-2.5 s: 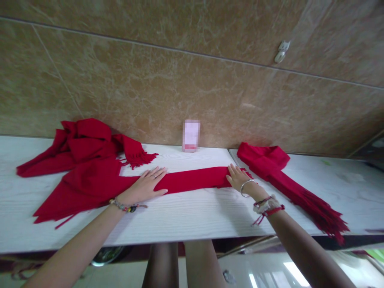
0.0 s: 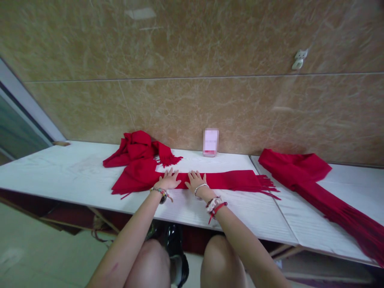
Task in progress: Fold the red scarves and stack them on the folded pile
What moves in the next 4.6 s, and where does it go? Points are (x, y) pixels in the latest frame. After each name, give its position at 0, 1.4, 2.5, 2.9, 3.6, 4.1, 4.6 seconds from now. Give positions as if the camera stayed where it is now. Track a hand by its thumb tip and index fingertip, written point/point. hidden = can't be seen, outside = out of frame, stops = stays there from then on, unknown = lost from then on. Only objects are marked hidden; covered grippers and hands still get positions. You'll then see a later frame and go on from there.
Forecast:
red fringed scarf: (180, 180) (180, 179) (180, 180) (188, 179) stops
left hand: (180, 180)/(177, 171) (171, 183)/(176, 175) (179, 185)/(175, 178) (182, 182)/(179, 173) (184, 182)/(181, 174) (187, 182)/(186, 174) (187, 182)/(185, 173)
right hand: (185, 182)/(188, 173) (189, 182)/(180, 180) (188, 192)/(181, 184) (189, 184)/(187, 175) (193, 184)/(191, 175) (193, 186)/(193, 176) (214, 175)/(206, 172)

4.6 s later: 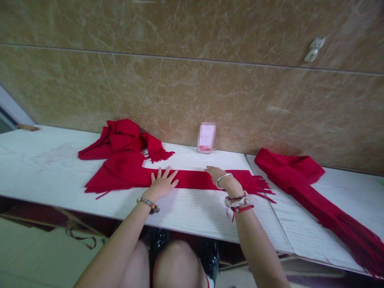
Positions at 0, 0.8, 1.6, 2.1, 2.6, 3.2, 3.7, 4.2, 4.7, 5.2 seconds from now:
red fringed scarf: (183, 179) (175, 177) (175, 173) (200, 167) (227, 174) (218, 182) (220, 179) (223, 179) (219, 180) (217, 179)
left hand: (177, 180)/(176, 171) (178, 171)/(180, 172) (186, 167)/(181, 167) (218, 154)/(215, 155) (251, 158)/(249, 158) (246, 171)/(242, 163) (215, 185)/(232, 173) (215, 182)/(235, 173) (214, 185)/(236, 178) (220, 190)/(234, 184)
right hand: (207, 174)/(199, 170) (181, 183)/(180, 183) (182, 179)/(178, 176) (220, 169)/(212, 163) (258, 174)/(248, 169) (261, 184)/(249, 178) (260, 173)/(249, 170) (268, 171)/(255, 166) (265, 183)/(253, 174) (267, 186)/(254, 176)

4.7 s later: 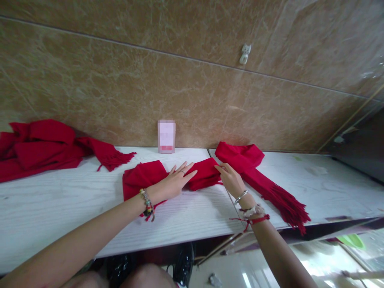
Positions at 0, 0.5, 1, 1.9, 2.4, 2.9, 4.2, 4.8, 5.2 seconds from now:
red fringed scarf: (177, 179) (176, 179) (173, 182) (170, 180) (170, 183) (172, 182) (156, 187) (146, 191) (146, 191)
left hand: (175, 185)/(197, 173) (182, 190)/(195, 180) (201, 193)/(201, 174) (193, 188)/(192, 171) (137, 174)/(139, 162) (129, 181)/(130, 163) (72, 197)/(83, 187) (83, 190)/(76, 179) (96, 179)/(104, 170)
right hand: (222, 174)/(213, 167) (223, 176)/(213, 168) (204, 167)/(199, 164) (204, 170)/(199, 165) (196, 172)/(190, 166) (200, 176)/(192, 171) (202, 174)/(196, 170) (201, 173)/(196, 170) (164, 180)/(161, 175)

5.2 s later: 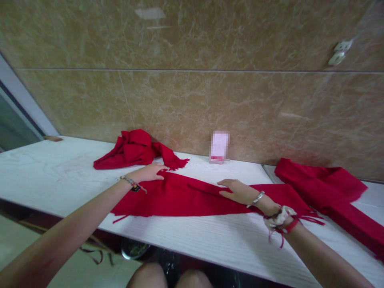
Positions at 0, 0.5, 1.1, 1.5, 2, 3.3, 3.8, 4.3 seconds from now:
red fringed scarf: (201, 198) (202, 200) (200, 204) (197, 205) (196, 207) (196, 208) (205, 205) (208, 207)
left hand: (163, 177)/(168, 171) (153, 177)/(150, 178) (141, 184)/(154, 183) (133, 199)/(143, 200) (129, 201)/(131, 208) (172, 214)/(176, 198) (200, 200)/(201, 189) (197, 203)/(202, 194)
right hand: (220, 192)/(215, 185) (219, 190)/(214, 190) (215, 202)/(203, 198) (217, 204)/(204, 205) (218, 206)/(205, 209) (215, 214)/(206, 213) (211, 219)/(205, 195) (228, 221)/(216, 212)

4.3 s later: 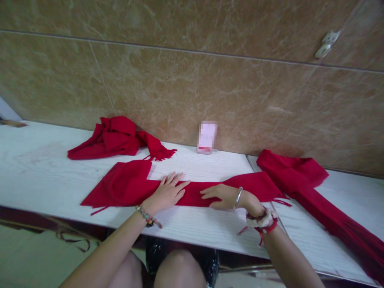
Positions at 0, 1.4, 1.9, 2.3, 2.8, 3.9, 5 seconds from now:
left hand: (182, 192)/(188, 183) (204, 201)/(202, 183) (207, 201)/(207, 186) unknown
right hand: (210, 207)/(200, 200) (216, 182)/(217, 167) (223, 184)/(226, 169) (217, 183)/(223, 165) (223, 202)/(219, 170) (223, 188)/(219, 169) (215, 194)/(207, 194)

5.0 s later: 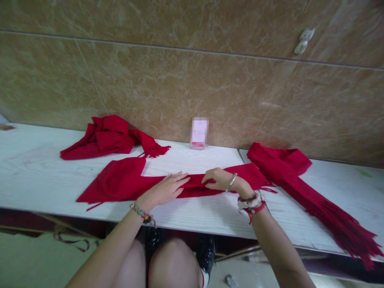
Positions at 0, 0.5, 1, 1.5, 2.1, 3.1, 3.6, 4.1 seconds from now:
left hand: (181, 188)/(190, 180) (187, 206)/(194, 189) (191, 192)/(193, 180) (193, 192)/(193, 179) (195, 191)/(194, 177) (173, 191)/(169, 177) (174, 189)/(174, 176) (180, 180)/(184, 177)
right hand: (206, 185)/(200, 186) (204, 189)/(200, 191) (203, 196)/(197, 176) (207, 184)/(202, 178) (220, 184)/(214, 172) (187, 192)/(183, 178) (184, 202)/(177, 186) (189, 191)/(179, 189)

